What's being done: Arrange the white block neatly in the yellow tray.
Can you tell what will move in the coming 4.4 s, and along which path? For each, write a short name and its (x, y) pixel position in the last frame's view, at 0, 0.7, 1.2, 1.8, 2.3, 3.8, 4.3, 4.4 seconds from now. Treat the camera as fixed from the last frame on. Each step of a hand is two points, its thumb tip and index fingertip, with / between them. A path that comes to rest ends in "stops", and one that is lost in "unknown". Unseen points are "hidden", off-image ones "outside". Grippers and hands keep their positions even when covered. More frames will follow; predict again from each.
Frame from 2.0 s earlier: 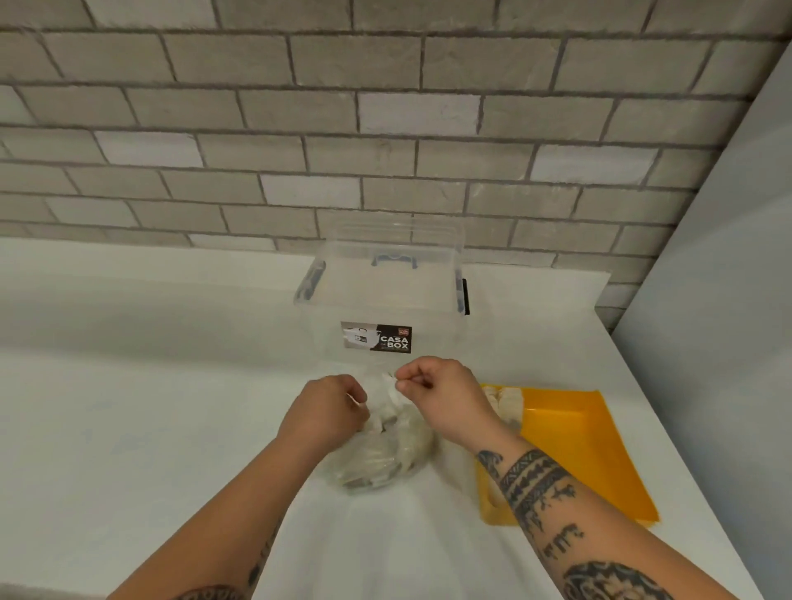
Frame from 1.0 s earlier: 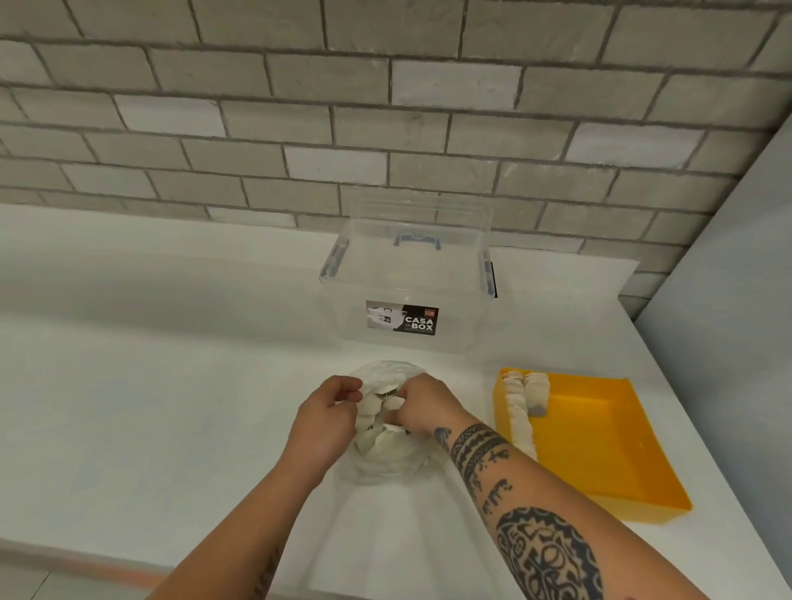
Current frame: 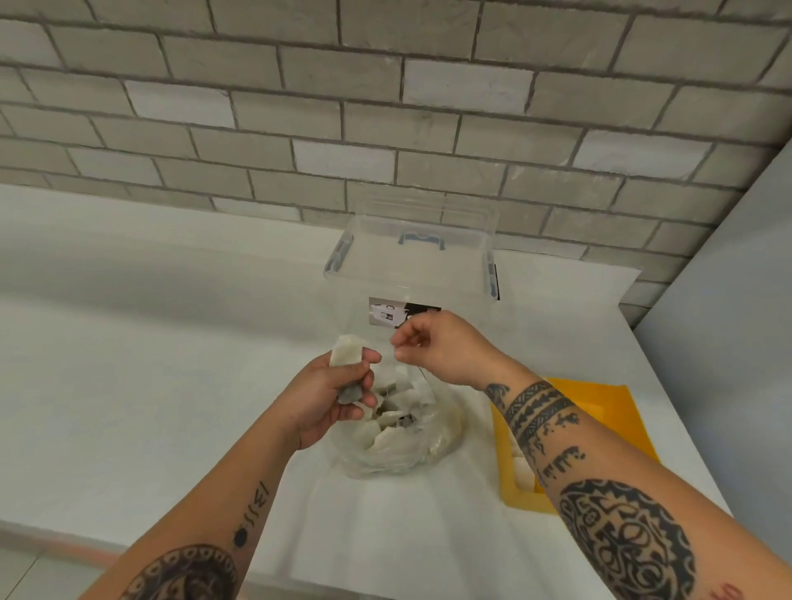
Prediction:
bunch of white sachets: (349, 367) (330, 353) (377, 353) (445, 368) (505, 341) (497, 364) (531, 370) (536, 370)
white sachet: hidden hidden hidden hidden hidden (538, 410) (559, 414) (559, 414)
left hand: (368, 367)/(379, 361) (349, 335)/(353, 326) (369, 306)/(397, 334) (431, 305)/(492, 362) (528, 337)/(525, 337) (516, 365)/(512, 362) (557, 371)/(548, 367) (567, 373)/(552, 369)
right hand: (395, 354)/(394, 343) (402, 375)/(400, 369) (426, 329)/(422, 324) (455, 351)/(449, 345) (529, 341)/(534, 329) (537, 410)/(550, 406) (563, 379)/(561, 371) (562, 380)/(558, 377)

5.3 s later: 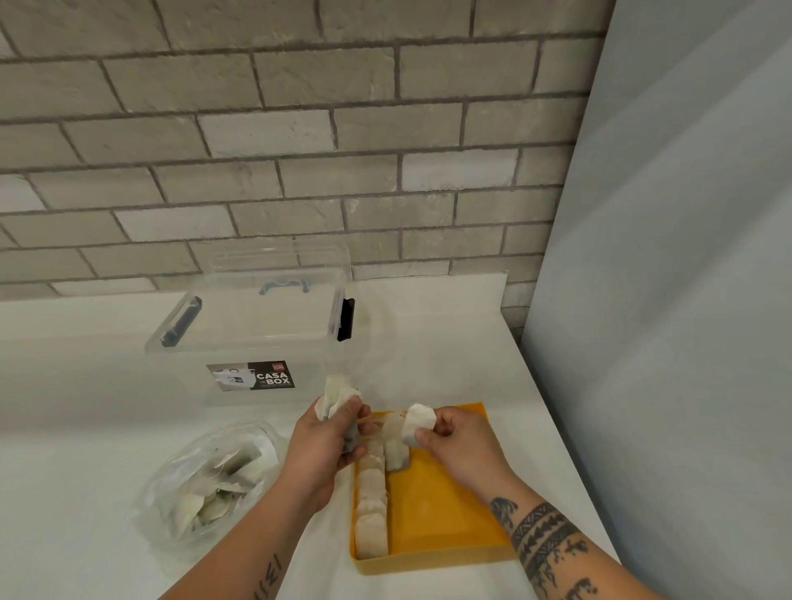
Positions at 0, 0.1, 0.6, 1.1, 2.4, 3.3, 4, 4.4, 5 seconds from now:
bunch of white sachets: (338, 405) (337, 408) (340, 410) (348, 415) (339, 434) (365, 422) (345, 405) (357, 407) (330, 433)
white sachet: (418, 424) (412, 446) (396, 455) (396, 457) hidden hidden hidden hidden hidden
white sachet: hidden hidden hidden hidden hidden hidden (405, 392) (402, 402) (404, 469)
left hand: (358, 397)/(361, 399) (353, 400)/(358, 403) (357, 409)/(362, 412) (354, 404)/(368, 406) (357, 446)/(351, 443) (379, 413)/(393, 420) (377, 390)/(379, 395) (392, 408)/(388, 398) (356, 433)/(349, 428)
right hand: (414, 430)/(424, 437) (410, 452)/(422, 460) (394, 462)/(402, 452) (408, 424)/(415, 423) (398, 472)/(409, 470) (384, 391)/(382, 380) (414, 372)/(413, 380) (409, 398)/(412, 384) (411, 464)/(421, 463)

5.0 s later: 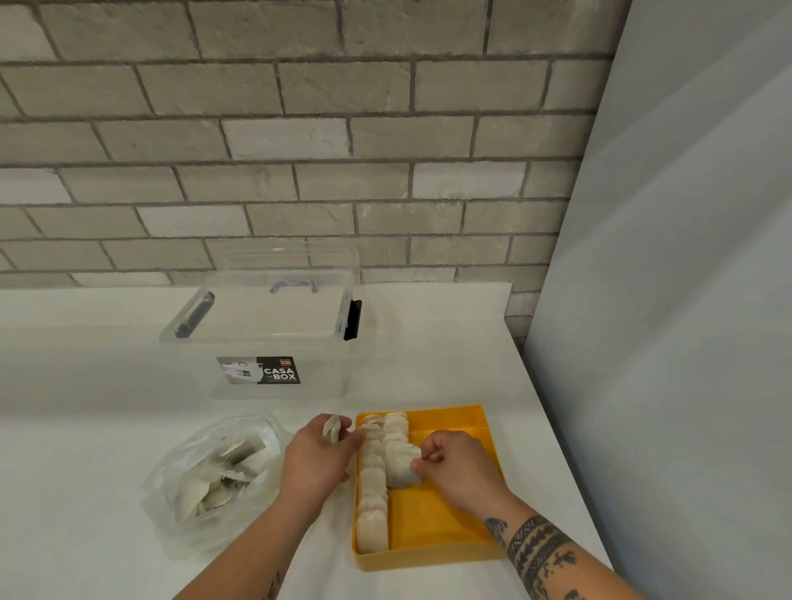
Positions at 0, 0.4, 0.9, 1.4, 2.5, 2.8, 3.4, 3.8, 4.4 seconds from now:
bunch of white sachets: (333, 428) (335, 440) (326, 426) (357, 427) (343, 453) (342, 450) (328, 432) stops
white sachet: (403, 465) (398, 478) (399, 476) (395, 480) hidden hidden hidden hidden hidden
white sachet: hidden hidden hidden hidden hidden hidden hidden (346, 434) (392, 442)
left hand: (358, 429)/(351, 424) (359, 445)/(352, 438) (354, 421)/(348, 420) (367, 444)/(373, 407) (364, 461)/(357, 456) (358, 454)/(357, 447) (340, 438)/(345, 428) (349, 441)/(348, 415) (350, 429)/(346, 423)
right hand: (411, 463)/(420, 462) (398, 473)/(408, 468) (401, 477)/(419, 470) (381, 418)/(383, 405) (406, 487)/(415, 487) (397, 490)/(410, 488) (406, 451)/(418, 437) (362, 424)/(363, 415) (399, 449)/(407, 450)

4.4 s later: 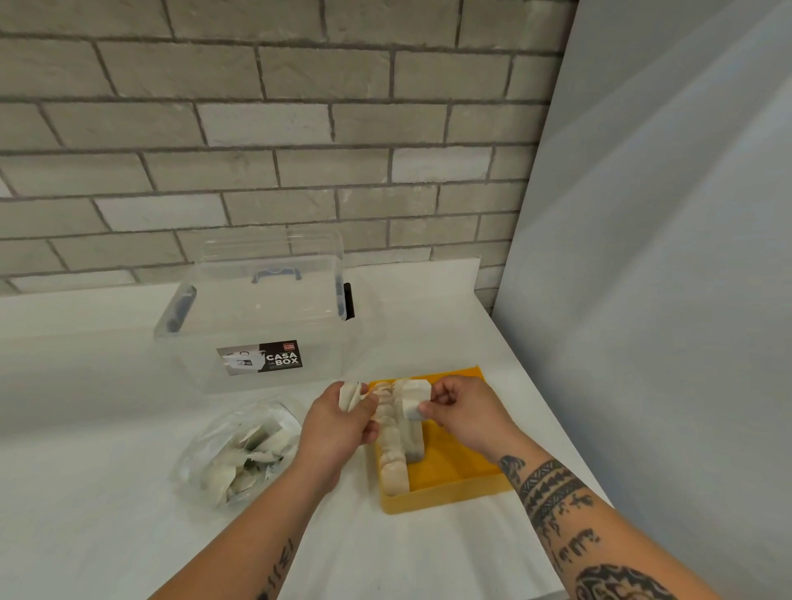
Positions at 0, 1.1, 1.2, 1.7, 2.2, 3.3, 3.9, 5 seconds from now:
bunch of white sachets: (351, 396) (354, 422) (351, 417) (365, 414) (384, 399) (351, 397) (361, 433) hidden
white sachet: (415, 400) (415, 446) (415, 447) (416, 452) (416, 452) (416, 452) hidden hidden
white sachet: hidden hidden hidden hidden hidden (415, 395) (418, 456) (419, 457)
left hand: (372, 395)/(367, 391) (380, 429)/(366, 425) (378, 420)/(363, 420) (347, 366)/(382, 400) (382, 368)/(394, 388) (374, 400)/(373, 396) (382, 438)/(371, 435) (352, 394)/(364, 408)
right hand: (419, 407)/(426, 407) (413, 463)/(430, 445) (415, 457)/(431, 436) (382, 404)/(392, 392) (390, 395)/(398, 395) (421, 401)/(428, 403) (419, 459)/(432, 451) (416, 411)/(427, 413)

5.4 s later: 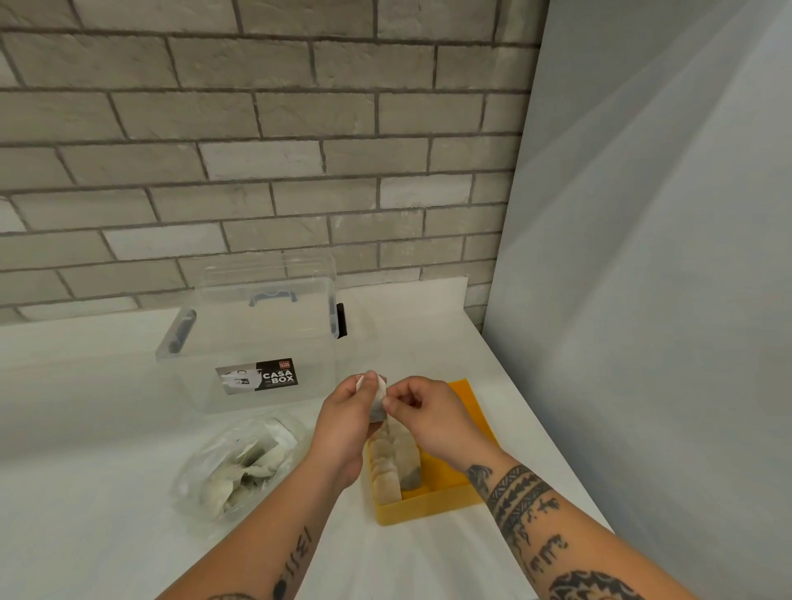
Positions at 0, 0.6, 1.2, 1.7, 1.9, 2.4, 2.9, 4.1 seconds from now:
white sachet: (374, 397) (389, 395) (417, 409) (410, 476) stops
left hand: (372, 374)/(385, 381) (378, 390)/(385, 391) (379, 417)/(381, 411) (372, 455)/(362, 448) (372, 455)/(363, 449) (369, 450)/(360, 444) (273, 403)/(283, 403) (223, 391)/(248, 396)
right hand: (383, 399)/(384, 398) (394, 403)/(397, 405) (423, 421)/(421, 415) (423, 478)/(426, 475) (419, 482)/(427, 478) (410, 465)/(426, 460) (338, 414)/(345, 417) (213, 441)/(227, 415)

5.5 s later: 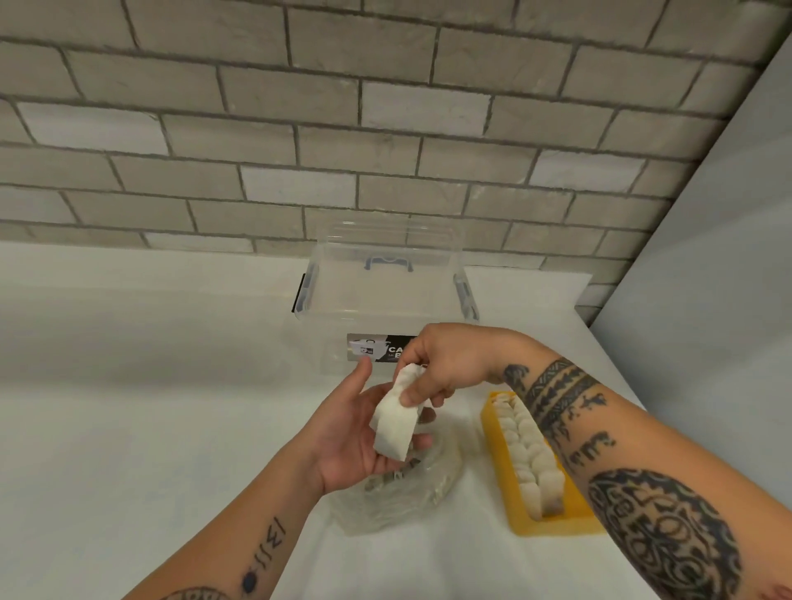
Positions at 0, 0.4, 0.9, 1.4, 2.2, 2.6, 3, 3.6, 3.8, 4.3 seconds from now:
bunch of white sachets: (394, 414) (362, 403) (362, 419) (370, 433) (332, 403) (331, 406) (343, 389) (436, 401) (453, 374) (552, 356)
white sachet: (396, 430) (402, 582) (402, 582) (401, 578) hidden hidden hidden hidden hidden hidden
white sachet: hidden hidden hidden hidden hidden (359, 468) (405, 414) (440, 387) hidden hidden
left hand: (373, 359)/(424, 393) (375, 389)/(381, 388) (374, 401)/(380, 403) (383, 419)/(387, 416) (348, 397)/(354, 376) (341, 404)/(346, 379) (357, 379)/(361, 359) (452, 377)/(460, 371) (469, 365)/(471, 348) (575, 346)/(563, 339)
right hand: (403, 404)/(399, 395) (389, 370)/(386, 375) (398, 557)/(421, 531) (409, 561)/(408, 539) (383, 405)/(384, 413) (360, 459)/(363, 464) (407, 397)/(411, 400) (439, 366)/(439, 350) (484, 341)/(485, 336) (569, 348)/(569, 350)

